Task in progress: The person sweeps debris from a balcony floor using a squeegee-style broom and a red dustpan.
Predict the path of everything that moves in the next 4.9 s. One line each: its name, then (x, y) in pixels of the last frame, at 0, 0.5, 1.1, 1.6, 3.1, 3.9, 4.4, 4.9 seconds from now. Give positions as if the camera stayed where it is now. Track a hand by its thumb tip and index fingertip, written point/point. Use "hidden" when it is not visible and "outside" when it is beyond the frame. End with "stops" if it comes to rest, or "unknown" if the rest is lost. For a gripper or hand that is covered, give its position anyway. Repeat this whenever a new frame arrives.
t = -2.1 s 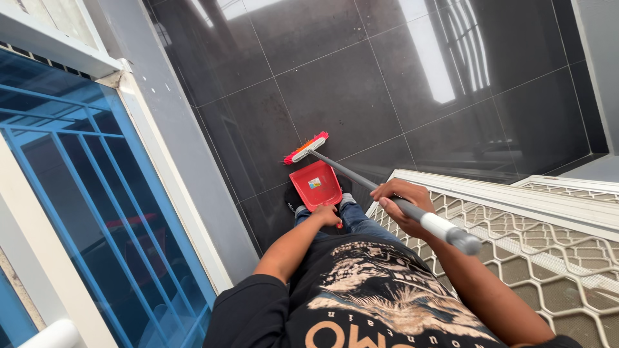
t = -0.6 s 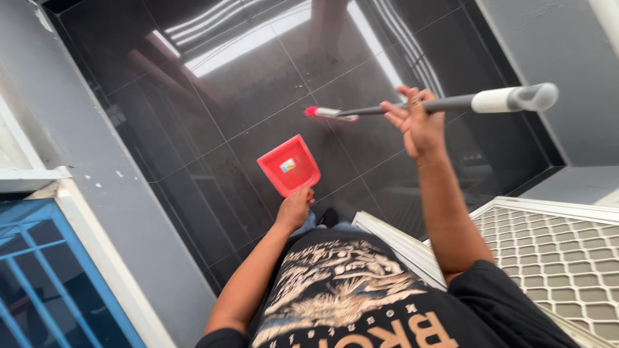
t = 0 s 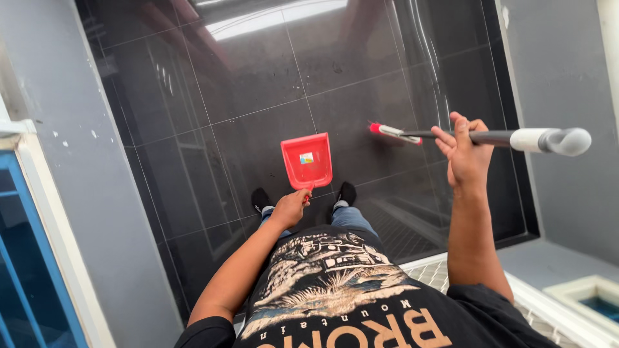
red and orange broom with gray handle: (435, 134) (448, 138) (516, 119) (523, 141) (411, 200) (330, 216) (413, 197) (361, 199)
red dustpan: (308, 161) (317, 177) (374, 154) (394, 183) (397, 205) stops
left hand: (306, 203)/(308, 196) (329, 198)/(333, 192) (391, 197)/(391, 193) (416, 211)/(417, 206) (395, 177)/(387, 184) (335, 211)/(327, 204) (415, 183)/(405, 186) (351, 187)/(347, 189)
right hand: (462, 118)/(463, 131) (508, 135)/(504, 145) (562, 131)/(556, 139) (569, 153)/(564, 162) (514, 266)/(492, 232) (406, 239)/(400, 231) (519, 228)/(517, 227) (443, 238)/(443, 231)

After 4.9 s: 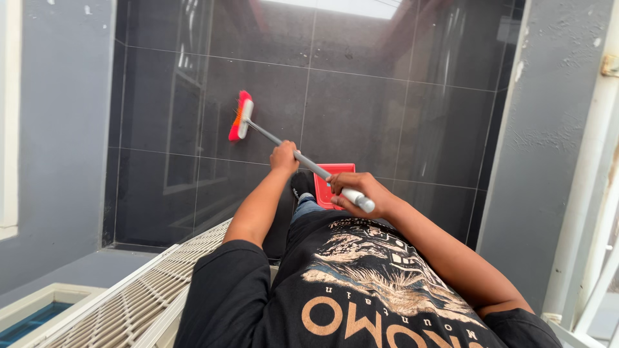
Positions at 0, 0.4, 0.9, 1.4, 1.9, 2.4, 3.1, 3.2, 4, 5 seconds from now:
red and orange broom with gray handle: (292, 153) (354, 160) (274, 133) (333, 140) (327, 142) (280, 115) (291, 113) (280, 111) (302, 120) (366, 150)
left hand: (299, 152)/(294, 152) (362, 162)/(355, 161) (284, 138)/(278, 129) (346, 151)/(339, 146) (334, 158)/(328, 148) (293, 124)/(289, 112) (300, 123)/(297, 115) (292, 120)/(290, 112) (309, 136)/(307, 127) (375, 157)/(367, 153)
right hand: (333, 198)/(337, 193) (400, 213)/(405, 211) (325, 185)/(323, 177) (388, 176)/(383, 167) (367, 201)/(372, 196) (312, 154)/(313, 147) (323, 154)/(322, 147) (315, 154)/(314, 145) (338, 171)/(338, 165) (397, 203)/(397, 202)

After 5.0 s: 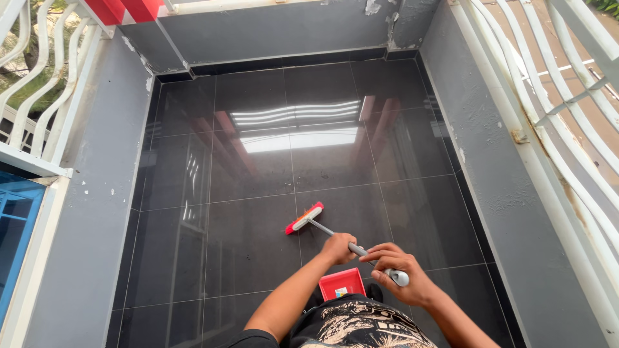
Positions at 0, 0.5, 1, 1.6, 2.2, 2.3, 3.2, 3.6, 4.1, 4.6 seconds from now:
red and orange broom with gray handle: (343, 243) (349, 245) (377, 241) (388, 257) (388, 238) (395, 253) (413, 256) (399, 232) (402, 251) (379, 248)
left hand: (358, 249)/(351, 248) (361, 248)/(353, 247) (383, 252)/(378, 248) (399, 273)/(387, 268) (396, 253)/(386, 249) (402, 266)/(390, 260) (408, 280)/(408, 276) (419, 250)/(409, 251) (403, 278)/(389, 277) (383, 279)/(368, 278)
right hand: (372, 275)/(372, 274) (371, 281)/(381, 284) (412, 282)/(417, 287) (401, 295)/(412, 297) (398, 275)/(408, 279) (404, 286)/(417, 292) (405, 301)/(415, 296) (395, 251)/(400, 226) (385, 252)/(391, 255) (358, 251)/(364, 255)

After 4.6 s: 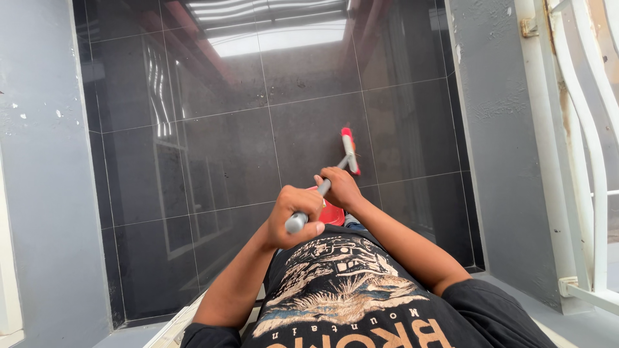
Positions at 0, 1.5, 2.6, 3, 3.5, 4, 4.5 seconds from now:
red and orange broom with gray handle: (331, 180) (318, 177) (330, 147) (307, 169) (322, 154) (311, 165) (308, 175)
left hand: (320, 225)/(304, 223) (322, 225)/(308, 226) (330, 191)/(322, 195) (317, 206)/(308, 211) (326, 193)/(319, 198) (330, 203)/(317, 211) (351, 203)/(342, 214)
right hand: (316, 178)/(323, 182) (307, 179)/(311, 180) (319, 152)/(323, 150) (298, 171)/(302, 168) (312, 155)/(316, 153) (310, 174)/(309, 169) (313, 184)/(307, 174)

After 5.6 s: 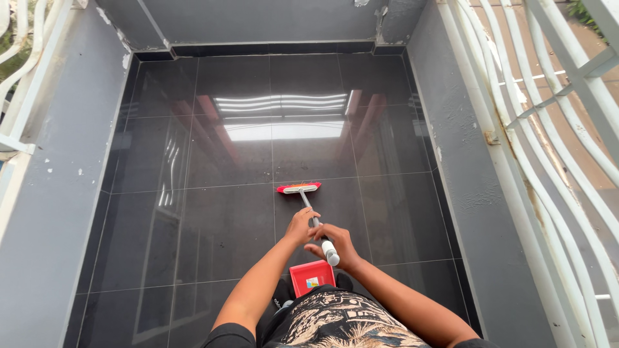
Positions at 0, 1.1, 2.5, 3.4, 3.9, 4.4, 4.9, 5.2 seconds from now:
red and orange broom with gray handle: (313, 215) (307, 224) (286, 224) (269, 226) (289, 248) (245, 219) (291, 251) (275, 238)
left hand: (318, 227)/(319, 214) (320, 231)/(313, 229) (300, 226)/(293, 230) (283, 229)/(281, 225) (306, 246)/(299, 250) (262, 228)/(252, 212) (312, 254)/(305, 254) (291, 235)/(286, 240)
right hand: (309, 247)/(319, 242) (324, 253)/(333, 255) (313, 260)/(327, 257) (297, 262)/(307, 258) (317, 280)/(328, 276) (267, 244)/(269, 239) (330, 290)/(333, 284) (310, 251)/(308, 248)

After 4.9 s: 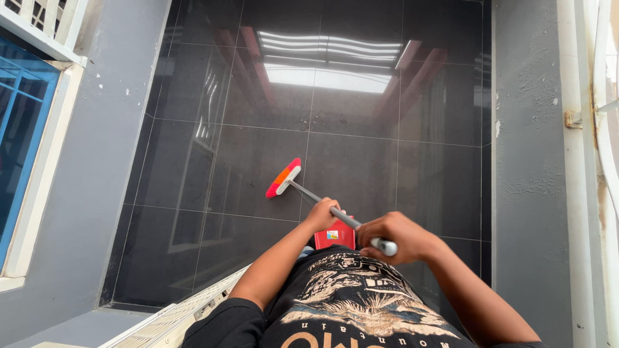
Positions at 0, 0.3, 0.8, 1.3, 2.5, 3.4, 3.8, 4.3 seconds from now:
red and orange broom with gray handle: (327, 207) (313, 192) (286, 206) (348, 206) (372, 210) (383, 221) (381, 196) (390, 226)
left hand: (344, 212)/(337, 211) (326, 190)/(320, 194) (298, 207)/(296, 205) (362, 214)/(355, 211) (379, 221)/(370, 214) (391, 229)/(382, 227) (381, 212)/(380, 204) (387, 237)/(385, 232)
right hand: (366, 254)/(370, 250) (355, 213)/(351, 209) (322, 224)/(320, 220) (391, 227)/(395, 230) (417, 251)/(428, 258) (421, 253)/(418, 256) (422, 239)/(424, 247) (436, 241)/(438, 253)

